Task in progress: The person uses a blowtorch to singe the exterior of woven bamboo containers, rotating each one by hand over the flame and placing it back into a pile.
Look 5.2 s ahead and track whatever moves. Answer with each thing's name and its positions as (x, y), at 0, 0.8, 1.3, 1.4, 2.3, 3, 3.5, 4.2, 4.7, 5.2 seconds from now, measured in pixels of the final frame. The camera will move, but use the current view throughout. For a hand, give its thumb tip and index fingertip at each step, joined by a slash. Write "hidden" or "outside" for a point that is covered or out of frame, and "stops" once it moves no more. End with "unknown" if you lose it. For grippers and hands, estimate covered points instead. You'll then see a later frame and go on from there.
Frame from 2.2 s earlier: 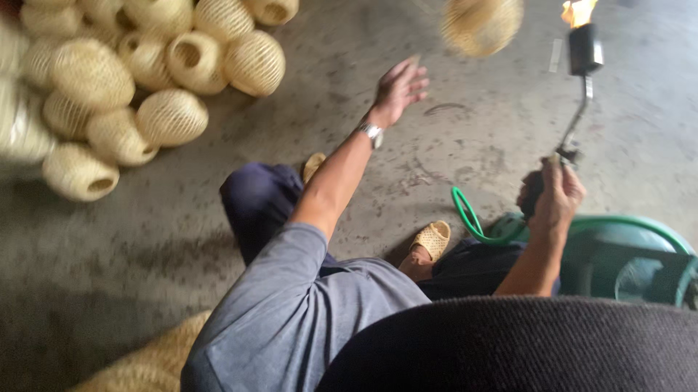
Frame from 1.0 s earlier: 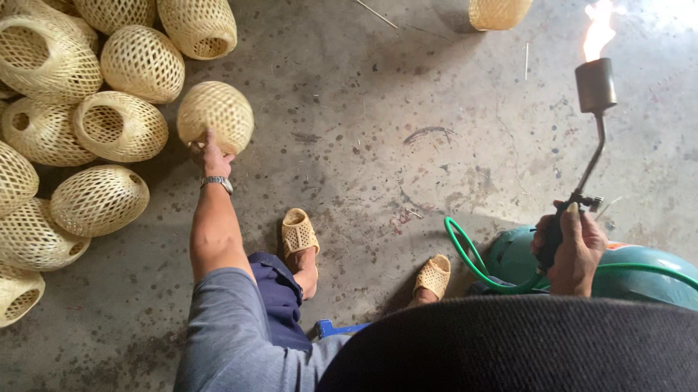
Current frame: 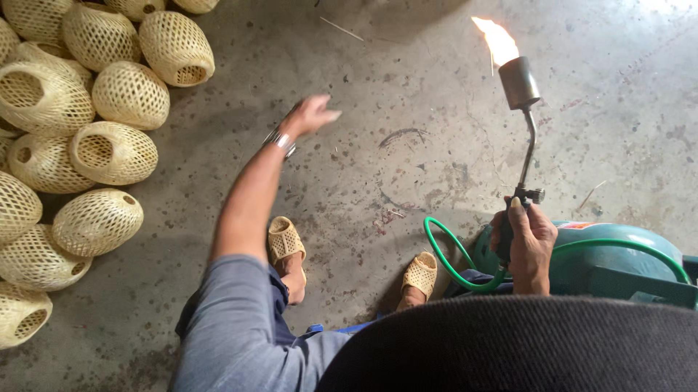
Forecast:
gas blowtorch with green hose: (528, 161) (471, 153) (450, 156) (457, 155) (350, 32) (420, 93) (379, 129) (359, 156) (295, 193) (296, 195)
woven bamboo container: (113, 152) (113, 152) (113, 152) (113, 152) (113, 152) (113, 152) (125, 130) (140, 96) (192, 95) (201, 87)
left hand: (337, 113)/(327, 91) (249, 348)/(232, 333) (270, 367)/(252, 353) (269, 361)/(251, 347) (253, 243)/(237, 236) (202, 219)/(178, 211) (177, 149)/(143, 126) (172, 116)/(163, 128) (165, 89)/(180, 96) (136, 81)/(164, 71)
right hand: (517, 201)/(506, 201) (453, 200)/(455, 209) (432, 202)/(433, 207) (436, 199)/(437, 205) (354, 70)/(362, 81) (415, 139)/(420, 157) (377, 173)/(377, 181) (360, 201)/(371, 208) (318, 238)/(332, 240) (323, 236)/(336, 239)

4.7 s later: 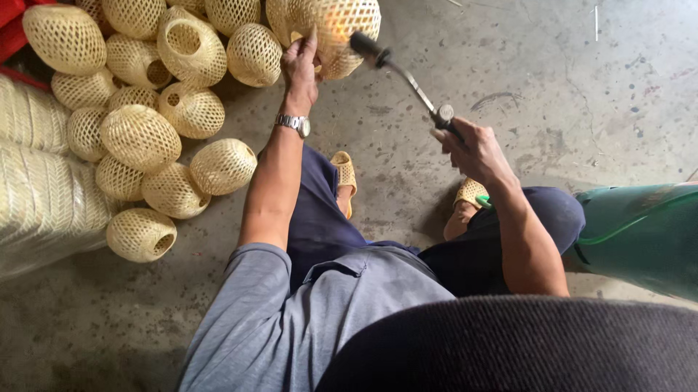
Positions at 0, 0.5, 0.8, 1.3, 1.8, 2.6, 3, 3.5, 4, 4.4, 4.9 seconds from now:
gas blowtorch with green hose: (423, 96) (423, 99) (431, 100) (448, 104) (459, 94) (458, 99) (470, 111) (486, 107) (484, 87) (477, 63) (468, 57)
woven bamboo container: (338, 33) (338, 32) (336, 31) (336, 24) (331, 22) (323, 25) (323, 42) (340, 62) (348, 63) (343, 67) (330, 45)
left hand: (312, 34)/(318, 43) (292, 29)/(302, 29) (285, 24)/(291, 28) (281, 21)/(291, 18) (278, 28)/(308, 22) (279, 25)/(304, 17) (270, 26)/(294, 17) (289, 24)/(305, 12) (326, 44)/(319, 53) (324, 50)/(319, 56) (298, 29)/(298, 40)
right hand: (441, 132)/(448, 139) (444, 131)/(450, 139) (451, 137)/(458, 144) (463, 140)/(469, 152) (467, 134)/(470, 149) (478, 140)/(475, 158) (502, 145)/(492, 156) (517, 135)/(516, 156) (510, 111)/(519, 135) (505, 81)/(512, 103) (494, 78)/(502, 100)

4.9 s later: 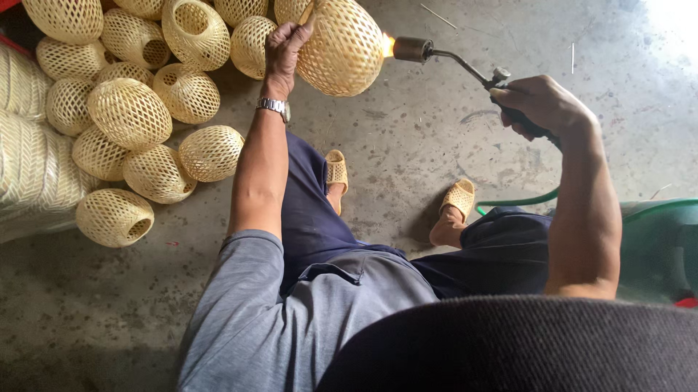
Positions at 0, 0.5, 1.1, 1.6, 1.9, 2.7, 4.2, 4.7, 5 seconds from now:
gas blowtorch with green hose: (472, 70) (440, 76) (435, 78) (439, 91) (456, 84) (471, 76) (438, 114) (508, 71) (492, 82)
woven bamboo container: (339, 46) (336, 38) (327, 32) (325, 24) (326, 25) (322, 30) (329, 32) (390, 71) (420, 101)
left hand: (309, 27)/(307, 38) (302, 22)/(304, 34) (289, 28)/(304, 29) (283, 29)/(302, 23) (274, 22)/(296, 14) (267, 18)/(286, 12) (276, 25)/(294, 23) (360, 75)/(386, 76) (400, 110)/(419, 103)
right hand: (496, 92)/(501, 113) (460, 103)/(468, 122) (448, 115)/(455, 127) (462, 117)/(466, 134) (479, 115)/(480, 132) (488, 113)/(490, 133) (464, 142)/(471, 155) (491, 115)/(487, 122) (486, 110)/(476, 117)

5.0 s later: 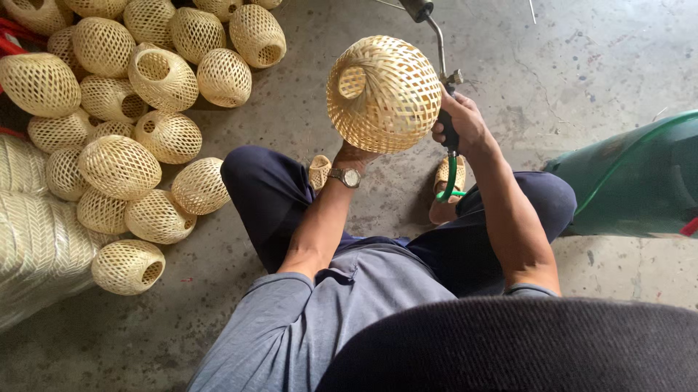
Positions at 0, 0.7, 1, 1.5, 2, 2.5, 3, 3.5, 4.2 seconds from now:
gas blowtorch with green hose: (443, 60) (460, 52) (452, 52) (441, 55) (454, 56) (404, 90) (412, 81) (411, 88) (464, 79)
woven bamboo container: (384, 94) (413, 106) (409, 108) (405, 114) (376, 91) (305, 54) (302, 51) (308, 49) (303, 89)
left hand: (366, 106)/(384, 96) (351, 109)/(362, 113) (357, 114)/(362, 116) (356, 110)/(370, 115) (335, 104)/(345, 103) (285, 72)/(289, 77) (288, 72)/(288, 74) (290, 64)/(283, 70) (245, 67)/(265, 63)
right hand: (443, 88)/(437, 97) (447, 97)/(455, 97) (443, 102)/(451, 100) (435, 106)/(443, 106) (447, 98)/(455, 102) (418, 125)/(427, 135) (425, 115)/(432, 127) (438, 113)/(445, 127) (504, 101)/(516, 121)

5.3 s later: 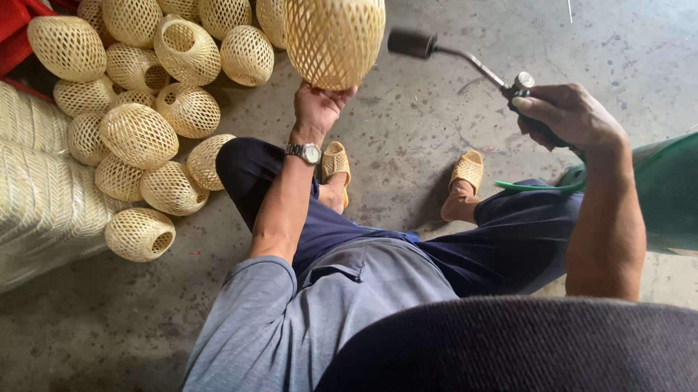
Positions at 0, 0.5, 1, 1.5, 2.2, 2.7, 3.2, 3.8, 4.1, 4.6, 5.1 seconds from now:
gas blowtorch with green hose: (490, 74) (472, 71) (457, 74) (465, 85) (473, 70) (471, 92) (463, 89) (458, 96) (473, 88) (462, 100) (467, 95)
woven bamboo container: (334, 35) (339, 30) (338, 41) (333, 35) (329, 53) (321, 41) (323, 38) (320, 34) (323, 44) stops
left hand: (312, 70)/(332, 64) (303, 64)/(323, 60) (304, 66)/(315, 79) (286, 51)/(295, 64) (271, 51)/(287, 46) (274, 62)/(289, 49) (275, 61)/(294, 57) (283, 60)/(306, 57) (270, 48)/(291, 38) (267, 49)/(280, 48) (275, 60)/(298, 57)
right hand: (515, 104)/(523, 127) (493, 106)/(500, 127) (479, 108)/(488, 127) (492, 109)/(499, 131) (499, 100)/(504, 122) (497, 118)/(506, 140) (486, 120)/(491, 140) (481, 124)/(484, 144) (499, 116)/(499, 137) (494, 118)/(502, 142) (493, 120)/(497, 138)

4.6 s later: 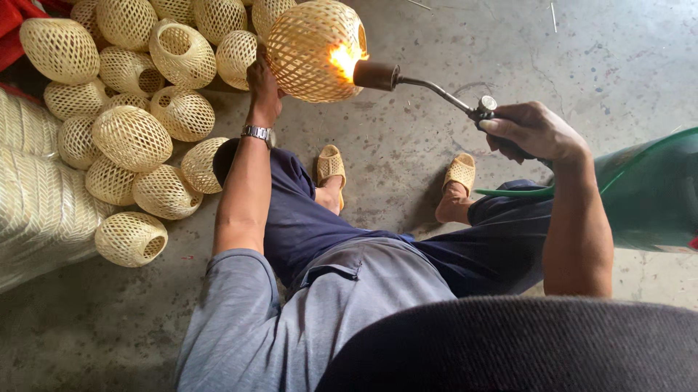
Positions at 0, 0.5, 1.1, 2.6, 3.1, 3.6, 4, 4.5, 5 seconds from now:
gas blowtorch with green hose: (454, 100) (458, 95) (444, 91) (497, 53) (488, 63) (472, 65) (448, 59) (431, 61) (425, 73)
woven bamboo container: (316, 51) (318, 50) (337, 77) hidden hidden hidden hidden hidden hidden
woven bamboo container: (267, 14) (267, 14) (267, 14) outside (284, 28) (291, 49) outside outside outside
left hand: (260, 53)/(274, 52) (268, 63)/(292, 61) (301, 90)/(310, 91) (256, 50)/(270, 64) (259, 57)/(266, 65) (283, 58)/(275, 66) (281, 5)/(273, 7) (250, 12)/(265, 2) (235, 11)/outside
right hand: (485, 118)/(494, 141) (484, 120)/(489, 137) (467, 120)/(472, 135) (497, 90)/(493, 106) (492, 98)/(490, 113) (481, 101)/(485, 114) (465, 102)/(470, 118) (440, 111)/(449, 120) (442, 120)/(453, 124)

